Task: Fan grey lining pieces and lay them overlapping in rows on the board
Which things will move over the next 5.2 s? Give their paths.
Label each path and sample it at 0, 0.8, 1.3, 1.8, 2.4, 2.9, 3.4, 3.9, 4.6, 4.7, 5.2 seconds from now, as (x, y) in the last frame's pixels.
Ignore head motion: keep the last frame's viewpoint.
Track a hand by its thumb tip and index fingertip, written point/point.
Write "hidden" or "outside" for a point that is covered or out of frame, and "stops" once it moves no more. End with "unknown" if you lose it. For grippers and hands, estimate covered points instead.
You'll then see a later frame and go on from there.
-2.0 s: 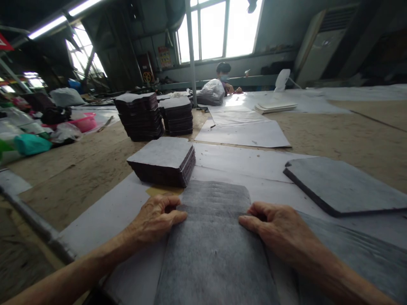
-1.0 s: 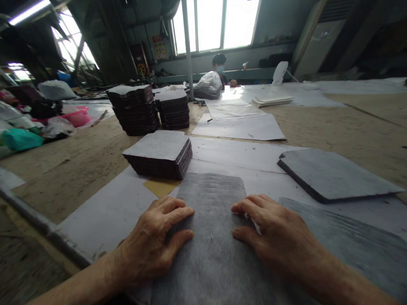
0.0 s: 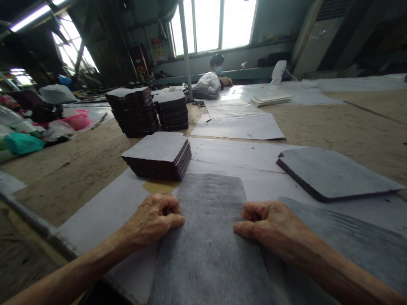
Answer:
long fanned bunch of grey lining pieces: (209, 241) (216, 231) (218, 229) (229, 207) (232, 207) (231, 202) (233, 203) (233, 201) (231, 202) stops
left hand: (183, 217)/(173, 223) (207, 260)/(218, 206) (212, 254)/(218, 204) (222, 193)/(223, 168) (220, 186)/(213, 167) (217, 188)/(213, 168) (218, 190)/(214, 166) (215, 189)/(214, 163) (214, 193)/(217, 167) (214, 193)/(218, 169) unknown
right hand: (239, 226)/(249, 233) (233, 194)/(237, 176) (238, 186)/(240, 186) (267, 170)/(263, 168) (262, 170)/(259, 168) (255, 177)/(255, 172) (257, 168)/(259, 172) (257, 182)/(266, 193) (260, 188)/(266, 193) (260, 189)/(265, 194) (257, 186)/(264, 169)

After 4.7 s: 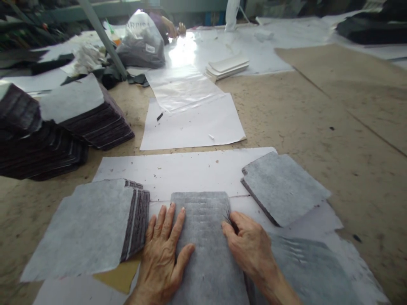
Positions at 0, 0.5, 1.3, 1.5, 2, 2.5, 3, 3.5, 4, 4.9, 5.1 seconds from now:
long fanned bunch of grey lining pieces: (203, 263) (203, 266) (203, 271) (203, 272) (203, 270) (202, 263) (204, 267) (204, 267) (203, 264) stops
right hand: (228, 223)/(234, 234) (226, 245)/(231, 220) (228, 223)/(229, 216) (225, 220)/(236, 235) (225, 222)/(231, 232) (224, 218)/(225, 205) (224, 219)/(231, 206) (228, 215)/(233, 226) (228, 218)/(234, 228) (229, 216)/(233, 212) (229, 214)/(221, 196)

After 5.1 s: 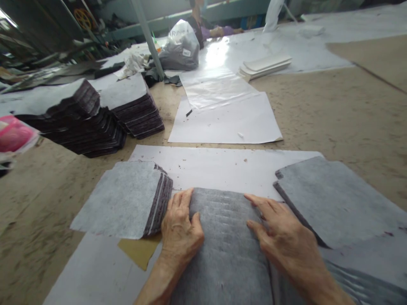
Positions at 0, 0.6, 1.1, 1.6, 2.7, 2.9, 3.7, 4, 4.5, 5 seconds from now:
long fanned bunch of grey lining pieces: (222, 263) (223, 264) (223, 262) (223, 264) (228, 283) (228, 283) (228, 283) (228, 283) (220, 279) (220, 281)
short fanned bunch of grey lining pieces: (356, 288) (356, 288) (356, 288) (356, 288) (356, 288) (356, 288) outside outside stops
left hand: (192, 213)/(193, 191) (193, 211)/(192, 206) (190, 202)/(191, 210) (190, 201)/(189, 203) outside/(220, 258) outside/(221, 259) outside/(219, 256) outside/(218, 256) outside/(202, 269) (188, 272)/(189, 245)
right hand: (256, 217)/(248, 196) (256, 219)/(253, 205) (252, 208)/(255, 215) (251, 206)/(256, 206) outside outside/(398, 279) unknown

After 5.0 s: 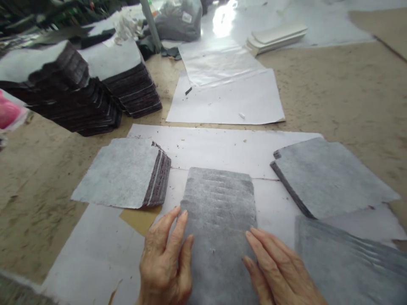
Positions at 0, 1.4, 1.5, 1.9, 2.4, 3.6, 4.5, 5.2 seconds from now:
long fanned bunch of grey lining pieces: (215, 243) (218, 239) (217, 240) (216, 239) (216, 235) (217, 237) stops
left hand: (186, 237)/(187, 214) (188, 204)/(184, 207) (186, 204)/(184, 209) (186, 201)/(182, 211) (187, 202)/(183, 188) (191, 195)/(189, 193) (188, 191)/(190, 198) (188, 193)/(188, 201)
right hand: (252, 264)/(246, 238) (248, 215)/(256, 234) (249, 214)/(255, 232) (249, 213)/(255, 232) (250, 213)/(256, 206) (248, 211)/(256, 221) (249, 211)/(259, 227) (248, 212)/(262, 230)

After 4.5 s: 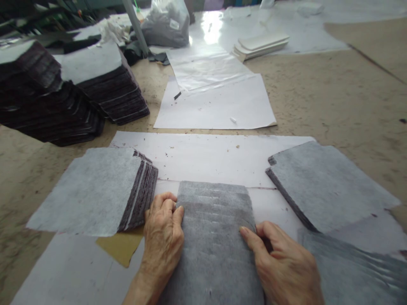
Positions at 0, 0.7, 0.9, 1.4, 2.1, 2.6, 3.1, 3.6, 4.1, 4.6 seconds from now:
long fanned bunch of grey lining pieces: (212, 264) (213, 266) (213, 266) (213, 267) (214, 261) (214, 261) (214, 262) (215, 266) (211, 263) (214, 284)
left hand: (177, 207)/(180, 214) (177, 209)/(177, 219) (176, 210)/(177, 220) (179, 210)/(178, 209) (180, 210)/(177, 212) (176, 207)/(176, 218) (177, 207)/(176, 219) (175, 210)/(174, 205) (214, 282)/(197, 235) (175, 249)/(166, 230)
right hand: (246, 227)/(257, 246) (245, 227)/(262, 249) (245, 228)/(263, 251) (247, 227)/(257, 232) (244, 225)/(253, 228) (249, 221)/(252, 236) (250, 222)/(259, 239) (248, 222)/(254, 227) (221, 269)/(221, 235) (248, 255)/(261, 244)

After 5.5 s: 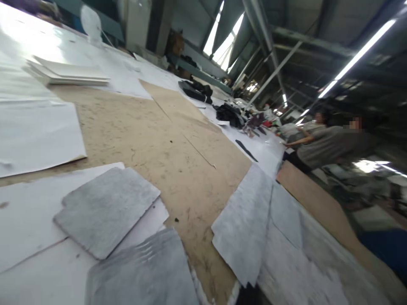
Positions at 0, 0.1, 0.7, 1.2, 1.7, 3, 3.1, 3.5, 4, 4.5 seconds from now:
long fanned bunch of grey lining pieces: hidden hidden hidden (289, 243) (280, 241) (280, 240) (280, 240) (279, 240) (282, 242) (285, 236)

